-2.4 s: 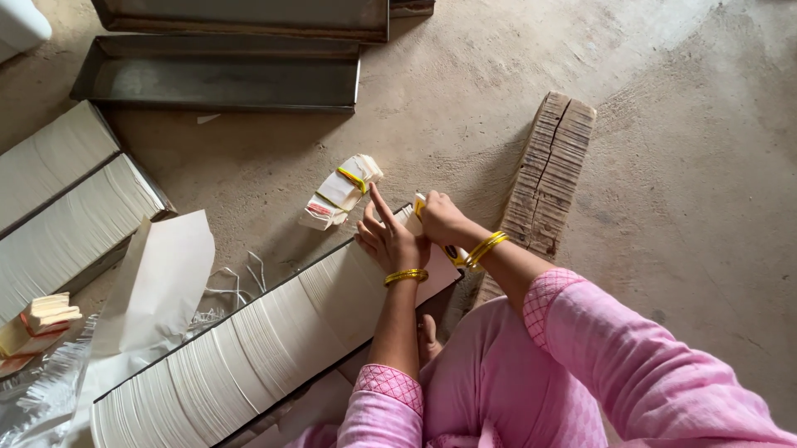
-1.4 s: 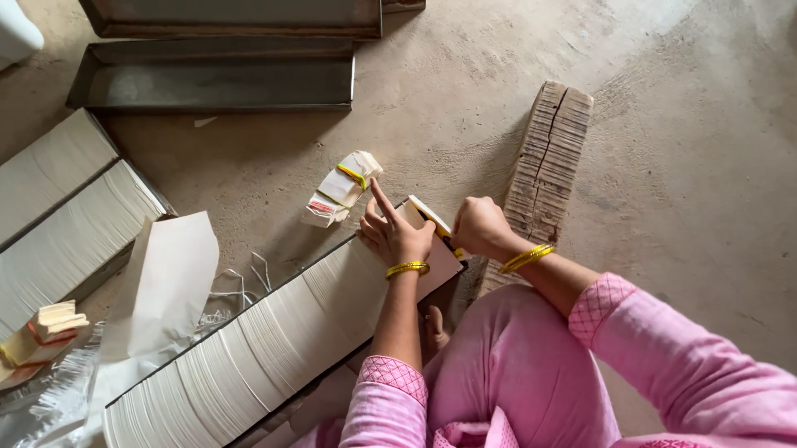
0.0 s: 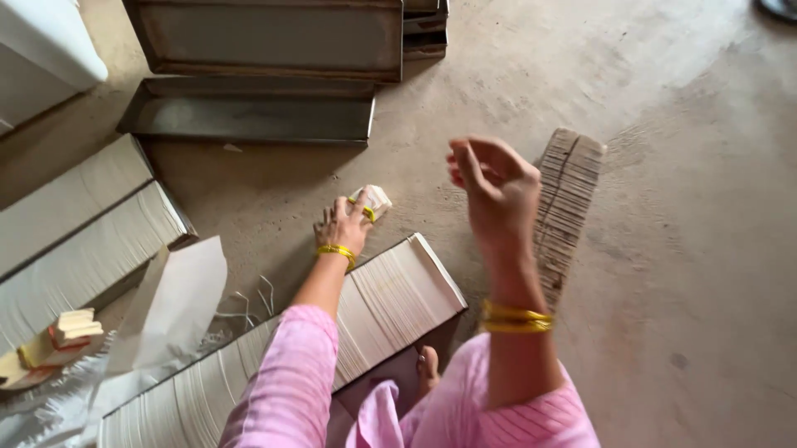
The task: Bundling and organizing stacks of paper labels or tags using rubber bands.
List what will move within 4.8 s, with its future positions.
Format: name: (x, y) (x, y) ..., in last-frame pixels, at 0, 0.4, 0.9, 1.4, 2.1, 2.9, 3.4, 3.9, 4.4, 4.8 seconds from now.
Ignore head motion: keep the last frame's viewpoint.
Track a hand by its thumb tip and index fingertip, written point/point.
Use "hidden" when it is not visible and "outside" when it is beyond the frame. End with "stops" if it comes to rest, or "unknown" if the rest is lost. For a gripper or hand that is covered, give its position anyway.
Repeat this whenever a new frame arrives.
white label bundle with yellow rubber band: (359, 212) (422, 243) (462, 282) (409, 231) (385, 208) (328, 235) stops
left hand: (371, 223)/(359, 182) (430, 239)/(426, 205) (461, 293)/(471, 265) (411, 234)/(412, 210) (379, 227)/(390, 204) (431, 259)/(393, 224) outside outside outside outside
right hand: (467, 146)/(460, 142) (584, 128)/(572, 123) (624, 135)/(611, 129) (607, 134)/(590, 129) (595, 142)/(574, 138) (432, 252)/(441, 258) (421, 236)/(432, 240) (449, 232)/(455, 239) (418, 237)/(426, 233) (419, 237)/(429, 233)

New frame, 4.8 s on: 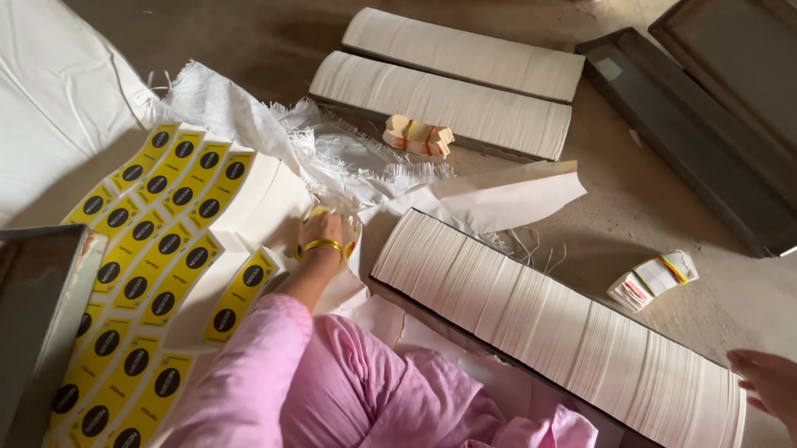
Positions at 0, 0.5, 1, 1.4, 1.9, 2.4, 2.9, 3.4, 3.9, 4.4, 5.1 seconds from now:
thin stack of yellow printed labels: (321, 219) (392, 348) (302, 421) (305, 433) (441, 440) outside outside outside (781, 416) (770, 410) (789, 417)
left hand: (337, 226)/(335, 228) (369, 331)/(365, 342) outside/(219, 406) outside/(255, 418) (418, 411)/(422, 404) outside outside outside outside outside outside
right hand: (725, 356)/(732, 362) (437, 426)/(462, 350) (327, 433)/(326, 413) (326, 440)/(321, 412) outside outside outside outside (793, 382)/(788, 388) (774, 381)/(786, 380) (796, 447)/outside

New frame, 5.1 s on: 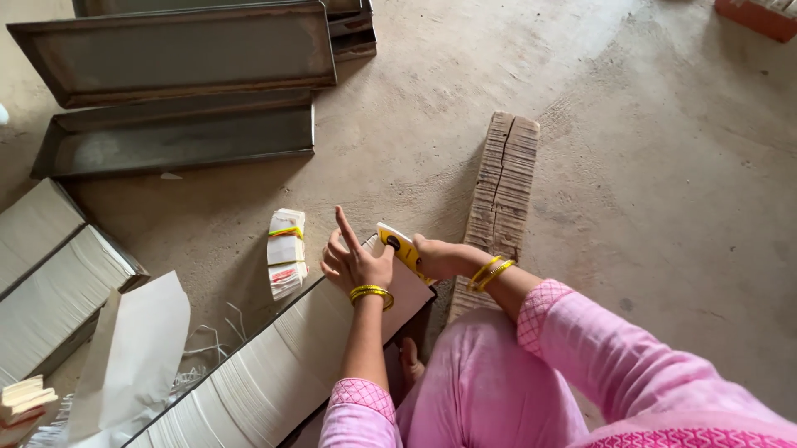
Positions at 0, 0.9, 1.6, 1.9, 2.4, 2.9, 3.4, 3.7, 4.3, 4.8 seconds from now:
white label bundle with yellow rubber band: (285, 253) (285, 253) (285, 253) (285, 253) (285, 253) (278, 232) (360, 189) (402, 238) (368, 211) (406, 276)
left hand: (391, 246)/(334, 208) (391, 240)/(332, 210) (392, 247)/(338, 209) (391, 246)/(339, 207) (390, 241)/(338, 205) (293, 236)/(260, 206) (376, 224)/(368, 205) (411, 281)/(408, 264) (371, 222)/(371, 202) (407, 292)/(420, 272)
right hand: (422, 264)/(422, 254) (387, 238)/(394, 236) (395, 249)/(411, 252) (419, 273)/(425, 271) (424, 273)/(427, 272) (397, 161)/(392, 158) (475, 127)/(465, 123) (487, 131)/(476, 127) (477, 133)/(463, 128) (505, 128)/(491, 119)

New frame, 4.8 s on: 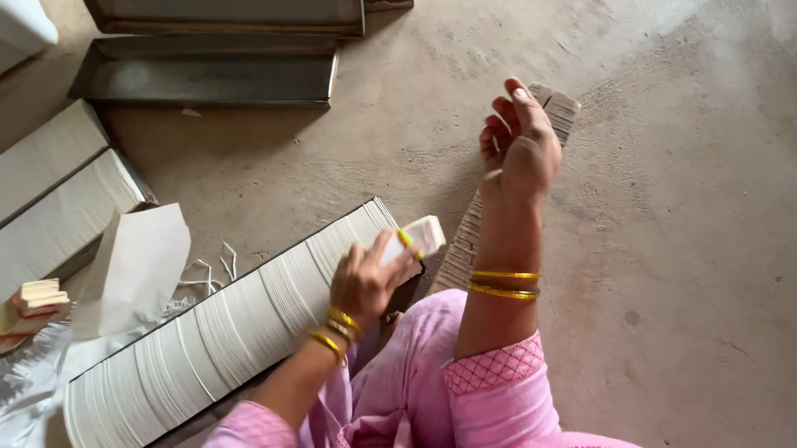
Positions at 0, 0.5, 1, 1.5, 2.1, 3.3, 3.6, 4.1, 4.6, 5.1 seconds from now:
white label bundle with yellow rubber band: (402, 248) (303, 192) (268, 200) (268, 200) (268, 200) (368, 241) (364, 232) (343, 165) (388, 208) (257, 197)
left hand: (398, 264)/(413, 246) (318, 210)/(306, 177) (339, 212)/(337, 212) (332, 208)/(332, 212) (341, 206)/(335, 210) (373, 263)/(360, 198) (376, 248)/(363, 194) (373, 203)/(363, 168) (398, 250)/(404, 230) (284, 202)/(266, 157)
right hand: (515, 98)/(503, 87) (400, 159)/(396, 160) (377, 211)/(384, 208) (376, 214)/(392, 209) (375, 209)/(392, 210) (476, 98)/(468, 88) (478, 99)/(469, 89) (474, 105)/(466, 95) (489, 109)/(479, 99) (463, 110)/(454, 103)

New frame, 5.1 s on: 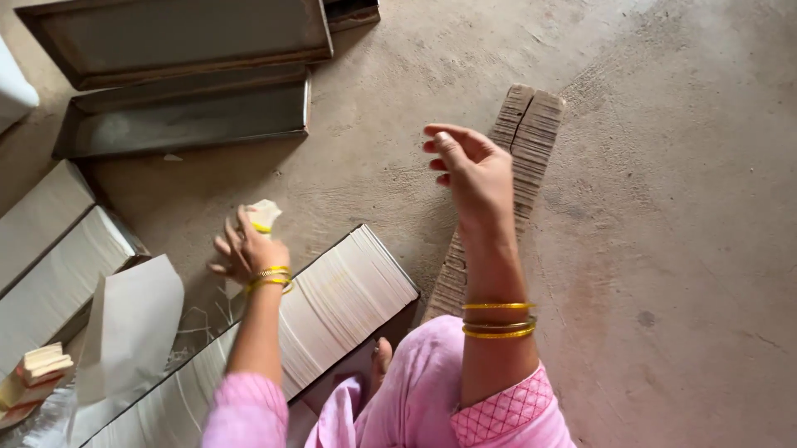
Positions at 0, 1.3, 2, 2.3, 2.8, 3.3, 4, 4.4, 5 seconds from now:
white label bundle with yellow rubber band: (253, 236) (273, 244) stops
thin stack of yellow printed labels: hidden outside outside outside (482, 405) (711, 435) outside outside outside
grooved wooden block: (498, 197) (498, 197) (498, 197) (498, 197) (498, 197) (528, 224) (534, 219) stops
left hand: (279, 240)/(255, 198) outside outside outside (378, 367)/(379, 337) (482, 276)/(486, 282) outside outside outside
right hand: (442, 137)/(432, 130) (420, 211)/(427, 211) (426, 219)/(434, 221) (402, 211)/(407, 205) (498, 430)/(481, 387) outside/(691, 411) outside outside outside

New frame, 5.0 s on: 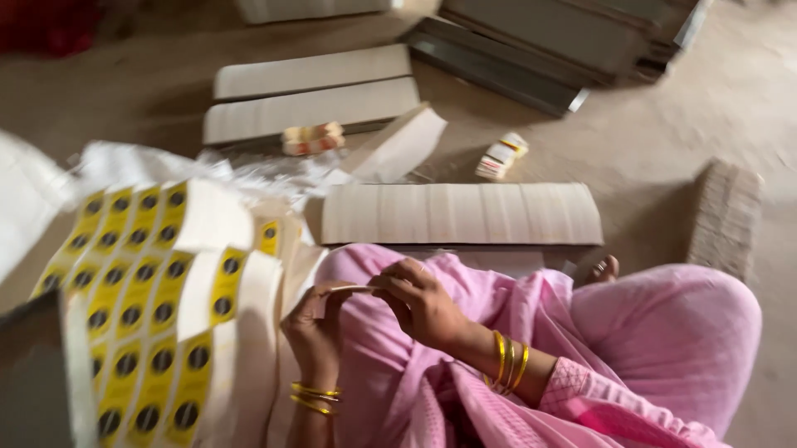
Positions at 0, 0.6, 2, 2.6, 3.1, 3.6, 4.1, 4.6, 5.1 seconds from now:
thin stack of yellow printed labels: (359, 289) (638, 191) (600, 223) (594, 216) (587, 217) (584, 218) (593, 219) stops
left hand: (342, 290)/(342, 279) (589, 186)/(582, 157) (606, 197)/(572, 150) (599, 198)/(575, 152) (591, 199)/(571, 149) (590, 200)/(571, 149) (598, 193)/(570, 149) (600, 193)/(572, 149) (605, 190)/(574, 148)
right hand: (378, 295)/(373, 280) (643, 175)/(646, 172) (591, 202)/(595, 204) (587, 203)/(588, 199) (595, 233)/(597, 215) (591, 251)/(590, 222) (589, 195)/(592, 200) stops

